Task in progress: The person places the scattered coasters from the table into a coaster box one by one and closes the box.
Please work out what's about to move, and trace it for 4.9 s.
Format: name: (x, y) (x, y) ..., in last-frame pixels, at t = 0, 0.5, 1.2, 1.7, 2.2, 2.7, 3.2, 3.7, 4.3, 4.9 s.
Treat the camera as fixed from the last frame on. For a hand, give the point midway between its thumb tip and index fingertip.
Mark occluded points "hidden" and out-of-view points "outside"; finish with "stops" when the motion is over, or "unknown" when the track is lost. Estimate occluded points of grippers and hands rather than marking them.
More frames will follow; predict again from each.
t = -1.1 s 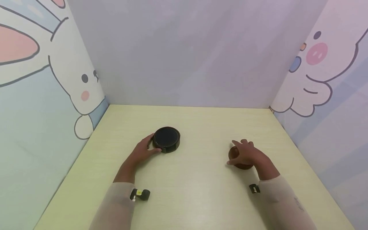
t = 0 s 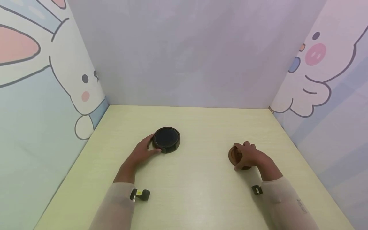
round brown wooden coaster: (240, 158) (240, 158) (237, 154) (232, 146) (222, 140) (211, 137) (199, 135) (189, 133) (179, 133) (169, 134)
right hand: (236, 159) (237, 158) (234, 155) (229, 148) (218, 142) (208, 140) (196, 138) (185, 136) (175, 136) (164, 137)

